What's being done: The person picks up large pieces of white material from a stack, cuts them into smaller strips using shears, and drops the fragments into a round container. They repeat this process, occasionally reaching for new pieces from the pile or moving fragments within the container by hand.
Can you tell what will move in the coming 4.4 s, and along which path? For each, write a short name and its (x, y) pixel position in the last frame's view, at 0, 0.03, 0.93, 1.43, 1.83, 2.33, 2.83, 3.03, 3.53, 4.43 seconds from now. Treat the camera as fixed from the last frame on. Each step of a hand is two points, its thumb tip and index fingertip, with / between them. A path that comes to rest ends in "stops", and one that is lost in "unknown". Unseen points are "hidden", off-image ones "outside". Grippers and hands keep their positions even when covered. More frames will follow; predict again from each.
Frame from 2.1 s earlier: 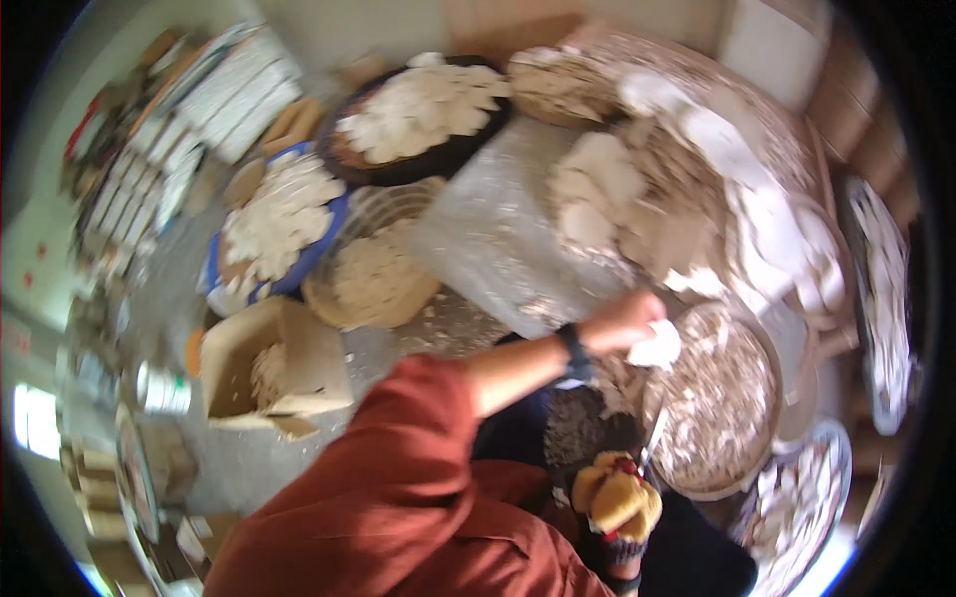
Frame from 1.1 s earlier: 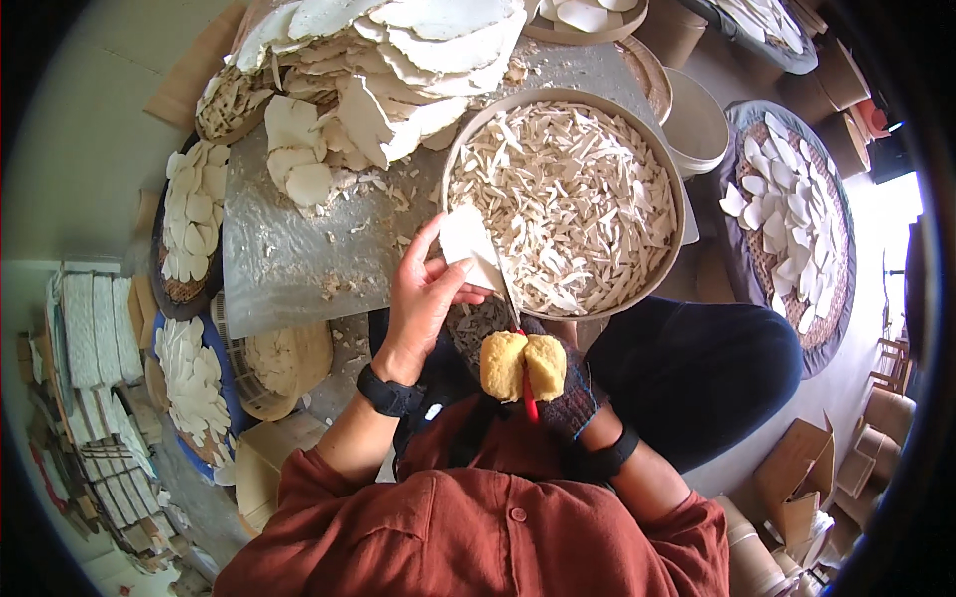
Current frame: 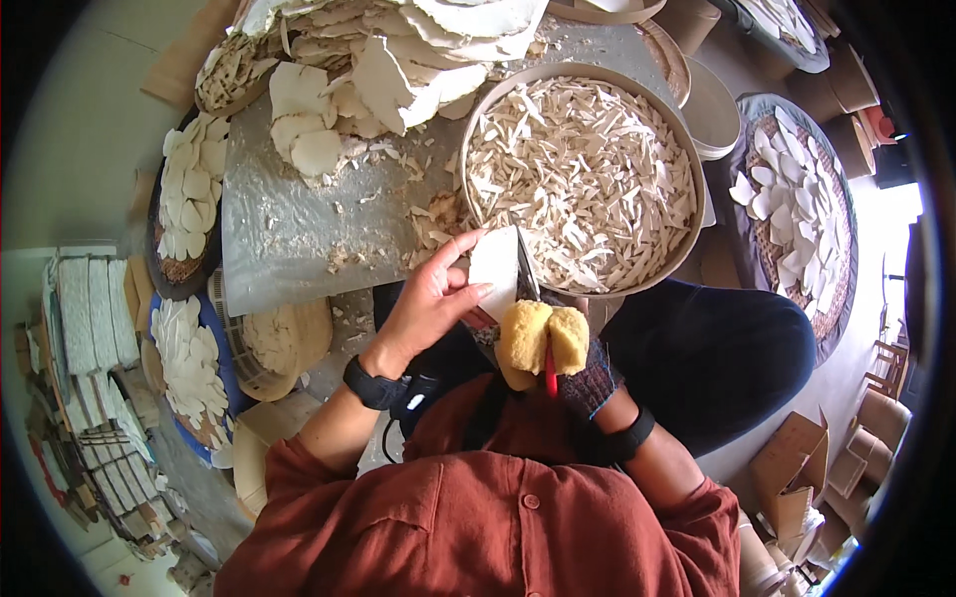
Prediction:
shears with yellow padded handles: (538, 310) (539, 310) (544, 320) (566, 327) (601, 341) (599, 353) (558, 333) (579, 334) (594, 332) (562, 326)
small white slice: (494, 270) (493, 270) (503, 252) (541, 235) (561, 249) (741, 63) hidden hidden hidden hidden
large rounded white slice: outside outside outside outside outside outside outside outside outside (313, 144)
left hand: (487, 287)/(482, 232) (485, 285)/(481, 231) (482, 234)/(484, 212) (530, 211)/(529, 189) (565, 230)/(588, 203) (650, 104)/(646, 82) (456, 43)/outside (503, 46)/(520, 11) (494, 41)/outside (290, 177)/(298, 159)
right hand: (529, 329)/(513, 311) (524, 333)/(511, 314) (530, 347)/(520, 321) (559, 350)/(546, 323) (613, 359)/(594, 338) (589, 345)/(561, 342) (565, 326)/(550, 330) (582, 324)/(587, 330) (595, 319)/(604, 328) (548, 358)/(534, 339)

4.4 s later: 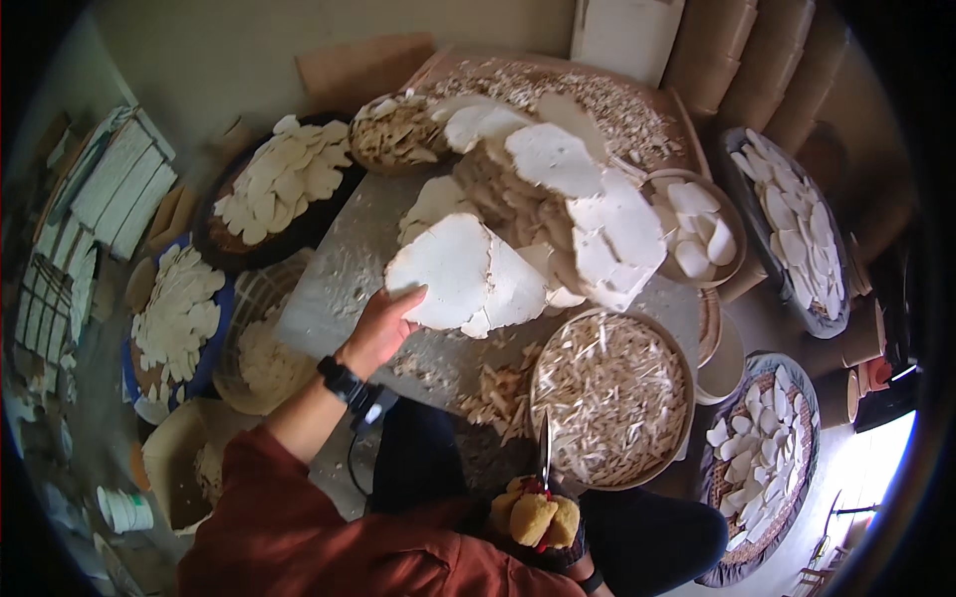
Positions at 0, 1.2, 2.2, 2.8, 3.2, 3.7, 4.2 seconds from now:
shears with yellow padded handles: (542, 493) (456, 428) (511, 465) (535, 471) (521, 471) (508, 472) (478, 470)
large rounded white slice: (444, 270) (412, 322) (421, 342) (488, 423) (477, 426) (466, 412) (465, 413)
jagged white slice: (511, 288) (471, 335) (462, 336) stops
left hand: (423, 290)/(431, 277) (382, 328)/(390, 321) (381, 368)/(376, 336) (467, 457)/(453, 420) (461, 457)/(446, 408) (443, 420)/(449, 379) (440, 400)/(450, 388)
right hand: (520, 510)/(518, 493) (441, 446)/(436, 442) (492, 492)/(479, 474) (545, 477)/(522, 463) (520, 478)/(498, 461) (501, 487)/(492, 466) (465, 500)/(478, 470)

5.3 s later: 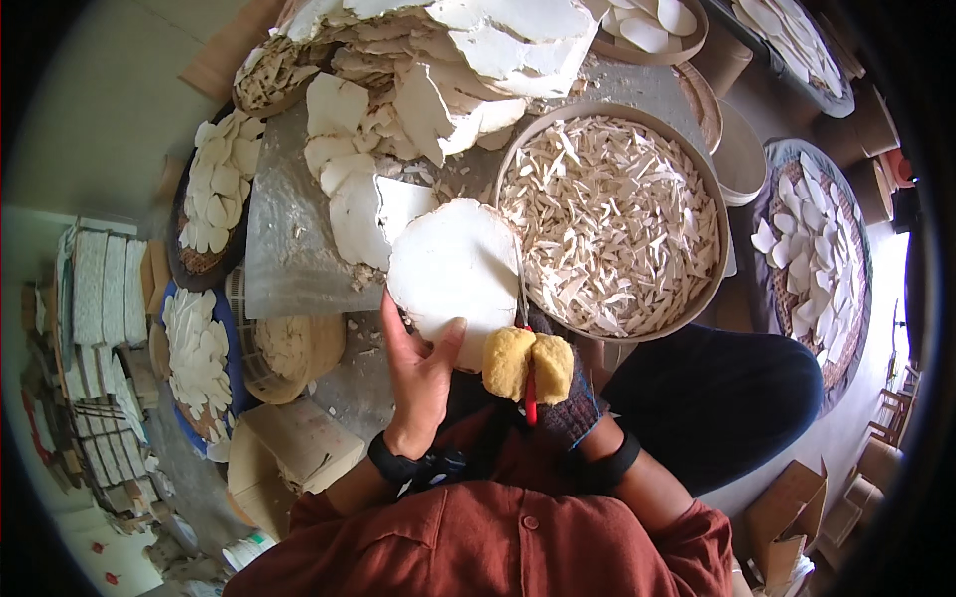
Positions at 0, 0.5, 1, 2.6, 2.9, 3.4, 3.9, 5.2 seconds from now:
shears with yellow padded handles: (527, 340) (520, 333) (527, 345) (520, 343) (521, 344) (522, 345) (527, 337) (510, 350)
large rounded white slice: (454, 278) (447, 295) (442, 309) (429, 278) (430, 288) (427, 297) (441, 296) (433, 310)
left hand: (459, 321)/(401, 277) (442, 327)/(409, 272) (425, 338)/(406, 279) (408, 308)/(361, 270) (406, 309)/(371, 262) (401, 308)/(370, 247) (407, 299)/(385, 242) (426, 318)/(413, 257)
right hand: (504, 368)/(499, 347) (501, 369)/(489, 346) (512, 375)/(498, 358) (507, 377)/(490, 355) (503, 376)/(492, 350) (509, 385)/(497, 351) (514, 375)/(499, 355) (501, 390)/(488, 358)

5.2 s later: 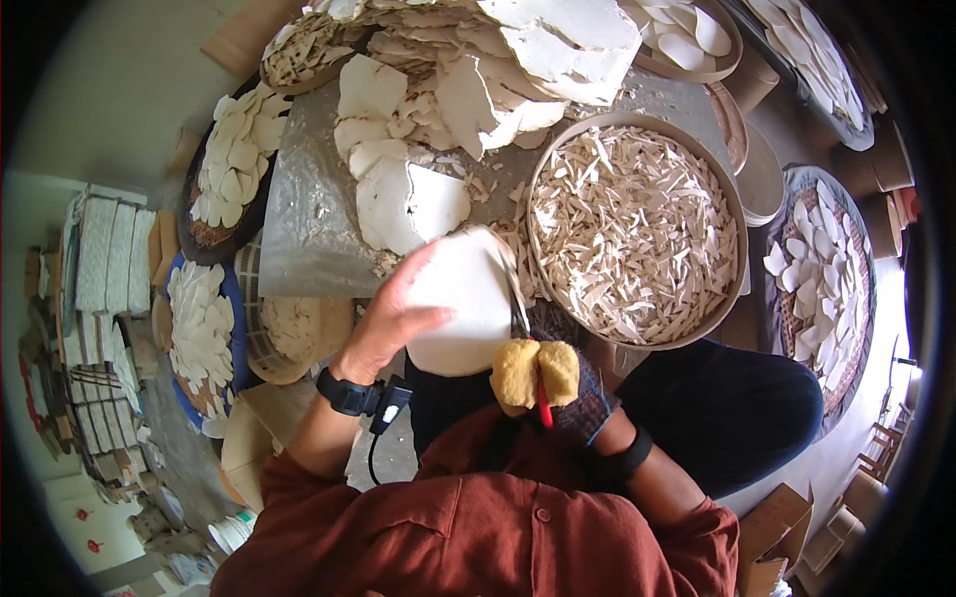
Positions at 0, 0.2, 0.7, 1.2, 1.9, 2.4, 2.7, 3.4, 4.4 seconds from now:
shears with yellow padded handles: (530, 348) (533, 345) (541, 340) (527, 350) (525, 346) (526, 342) (533, 344) (537, 370) (508, 434)
large rounded white slice: (459, 303) (464, 317) (461, 321) (421, 249) (447, 275) (454, 291) (455, 284) (286, 211) hidden
left hand: (452, 310)/(440, 248) (458, 327)/(453, 261) (455, 330)/(463, 251) (386, 262)/(359, 232) (434, 274)/(413, 226) (442, 289)/(432, 239) (439, 282)/(425, 232) (267, 223)/(261, 203) (561, 269)/(565, 261)
right hand: (519, 387)/(508, 355) (529, 376)/(515, 347) (526, 386)/(509, 356) (534, 361)/(504, 368) (516, 377)/(501, 358) (513, 380)/(506, 359) (513, 378)/(510, 359) (531, 395)/(521, 380) (507, 451)/(492, 416)

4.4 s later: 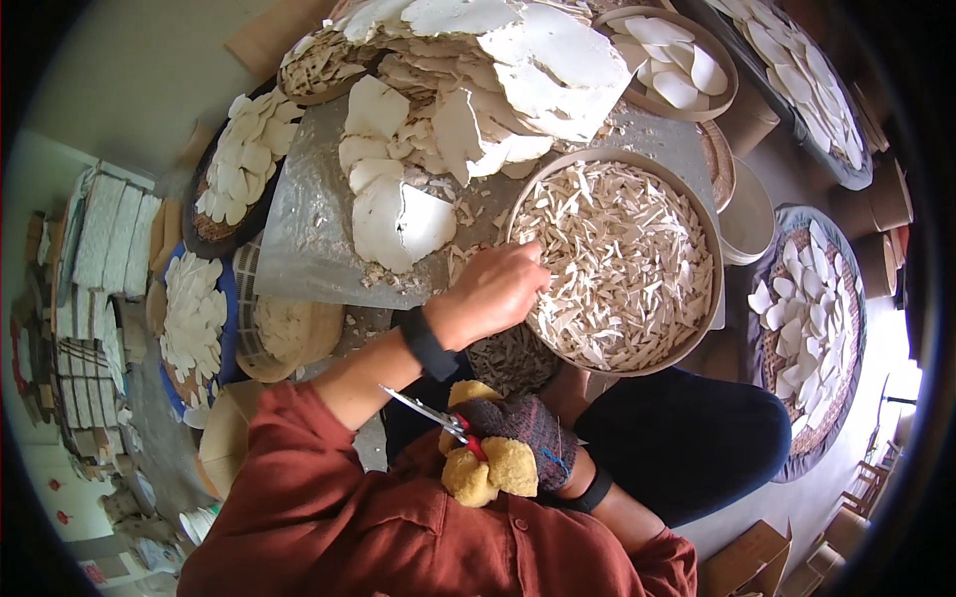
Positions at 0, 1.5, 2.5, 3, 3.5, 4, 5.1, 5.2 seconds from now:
shears with yellow padded handles: (469, 442) (513, 361) (512, 354) (492, 356) (474, 382) (477, 388) (506, 358) (503, 360)
jagged white slice: (400, 222) (428, 251) (469, 265) (452, 269) (402, 260) (414, 266) (421, 276) (413, 270)
left hand: (535, 293)/(539, 286) (409, 270)/(391, 230) (454, 276)/(440, 220) (444, 284)/(435, 230) (396, 254)/(400, 249) (412, 261)/(418, 256) (383, 291)/(354, 256) (394, 289)/(371, 250)
right hand: (467, 458)/(455, 423) (496, 396)/(487, 367) (489, 392)/(480, 369) (481, 382)/(474, 367) (481, 404)/(462, 380) (472, 416)/(458, 391) (502, 379)/(483, 364) (485, 393)/(473, 371)

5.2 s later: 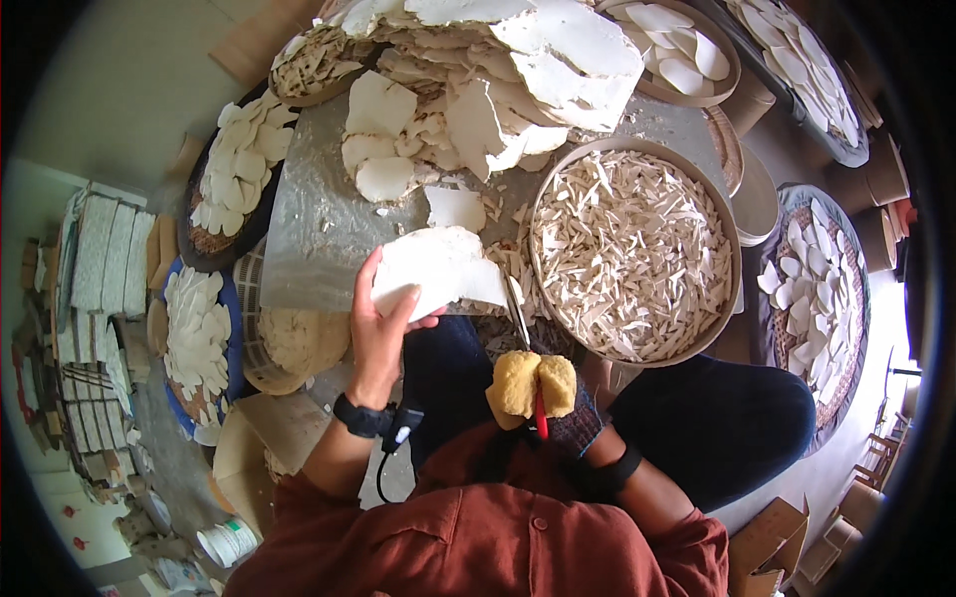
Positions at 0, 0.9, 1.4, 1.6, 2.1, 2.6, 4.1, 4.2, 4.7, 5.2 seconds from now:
shears with yellow padded handles: (530, 358) (522, 376) (513, 368) (517, 368) (537, 356) (530, 356) (516, 358) (517, 355) (539, 345) (533, 350)
jagged white slice: (433, 272) (430, 260) (420, 285) (428, 291) (427, 266) (465, 299) (466, 313) (465, 309) (483, 302) (473, 310)
left hand: (416, 293)/(387, 254) (402, 270)/(392, 225) (398, 299)/(405, 298) (404, 300)/(410, 301) (397, 281)/(387, 258) (434, 299)/(420, 261) (464, 311)/(442, 257) (462, 307)/(440, 253) (465, 320)/(447, 267) (451, 317)/(455, 272)
right hand: (514, 393)/(500, 372) (516, 402)/(511, 375) (530, 376)/(497, 365) (535, 385)/(502, 368) (515, 401)/(507, 367) (521, 375)/(507, 354) (500, 392)/(498, 370) (502, 391)/(500, 368) (530, 373)/(516, 349) (526, 372)/(510, 364)

